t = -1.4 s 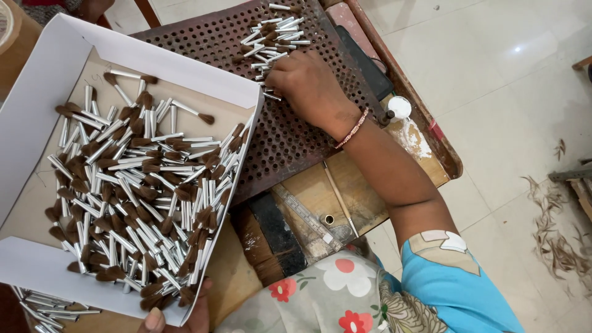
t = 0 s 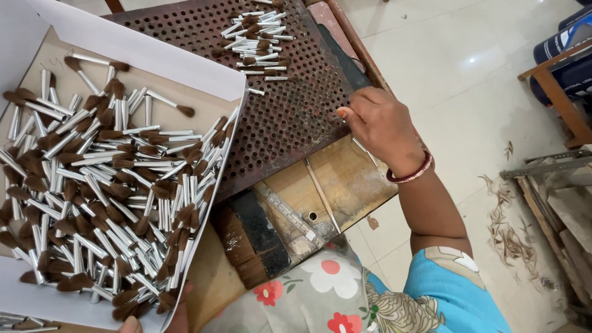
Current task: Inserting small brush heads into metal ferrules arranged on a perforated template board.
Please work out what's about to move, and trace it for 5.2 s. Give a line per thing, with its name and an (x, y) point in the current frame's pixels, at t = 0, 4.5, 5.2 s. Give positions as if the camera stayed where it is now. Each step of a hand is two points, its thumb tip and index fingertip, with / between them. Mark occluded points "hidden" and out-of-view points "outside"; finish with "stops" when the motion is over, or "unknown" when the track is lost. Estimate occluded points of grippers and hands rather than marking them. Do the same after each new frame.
brush head with silver ferrule: hidden (347, 67) (346, 107)
right hand: (339, 111)/(352, 110) (354, 70)/(351, 67) (343, 100)/(363, 101)

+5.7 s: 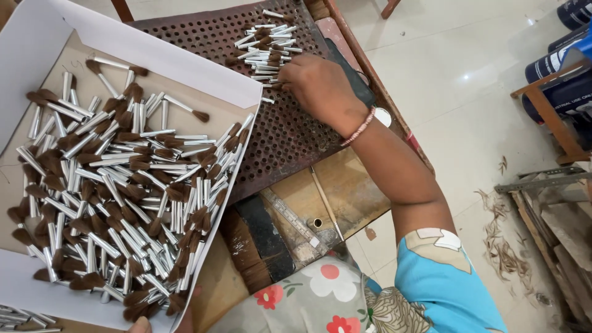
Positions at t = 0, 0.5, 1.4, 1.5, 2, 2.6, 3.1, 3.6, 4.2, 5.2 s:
brush head with silver ferrule: hidden hidden (347, 101) (346, 110) (341, 120) hidden hidden hidden hidden hidden
right hand: (287, 84)/(287, 79) (311, 71)/(302, 43) (361, 98)/(358, 92) (360, 107)/(359, 101) (338, 111)/(352, 115) (259, 79)/(248, 69) (300, 67)/(288, 50) (354, 106)/(356, 101) (321, 100)/(341, 100) (314, 60)/(301, 47)

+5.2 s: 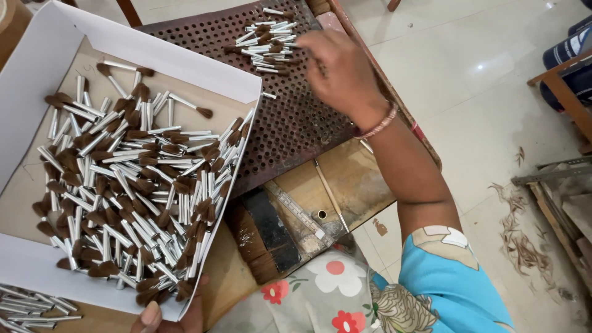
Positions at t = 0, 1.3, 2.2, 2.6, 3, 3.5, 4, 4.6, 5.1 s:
white cardboard box of brush heads: (122, 161) (121, 167) (110, 183) (118, 172) (117, 173) (116, 172) (116, 174) (118, 170) (110, 168)
brush head with silver ferrule: hidden hidden (324, 70) (348, 102) (348, 107) hidden hidden hidden hidden
left hand: (153, 301)/(145, 262) (150, 307)/(144, 270) (152, 317)/(143, 266) (141, 315)/(131, 270) (145, 314)/(137, 274) (148, 313)/(131, 271) (151, 312)/(135, 273) (150, 307)/(134, 263) (135, 317)/(133, 278)
right hand: (314, 58)/(302, 46) (320, 84)/(335, 86) (325, 76)/(320, 54) (360, 96)/(361, 93) (354, 99)/(363, 101) (301, 78)/(305, 74) (289, 75)/(292, 74) (288, 68)/(295, 68) (365, 82)/(366, 77)

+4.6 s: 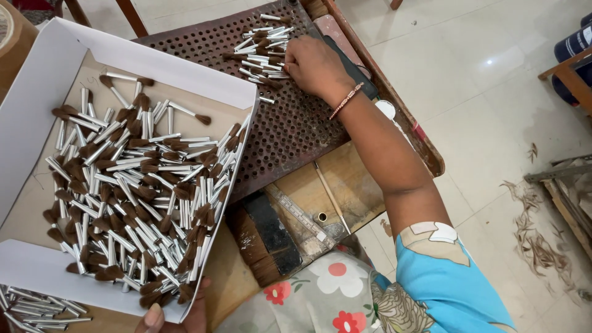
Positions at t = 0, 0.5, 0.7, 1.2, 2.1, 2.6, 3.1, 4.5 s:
white cardboard box of brush heads: (124, 172) (117, 171) (113, 174) (114, 173) (122, 172) (124, 163) (119, 164) (110, 187)
brush head with silver ferrule: hidden hidden hidden hidden (327, 48) (359, 92) hidden hidden
left hand: (157, 305)/(142, 262) (144, 314)/(143, 277) (141, 315)/(143, 278) (141, 315)/(150, 280) (156, 304)/(143, 262) (155, 300)/(150, 263) (156, 298)/(150, 260) (152, 299)/(115, 254)
right hand: (287, 66)/(294, 65) (363, 76)/(364, 71) (356, 82)/(354, 80) (333, 86)/(360, 90) (333, 59)/(322, 46) (371, 87)/(371, 86) (337, 77)/(362, 82) (300, 101)/(306, 83)

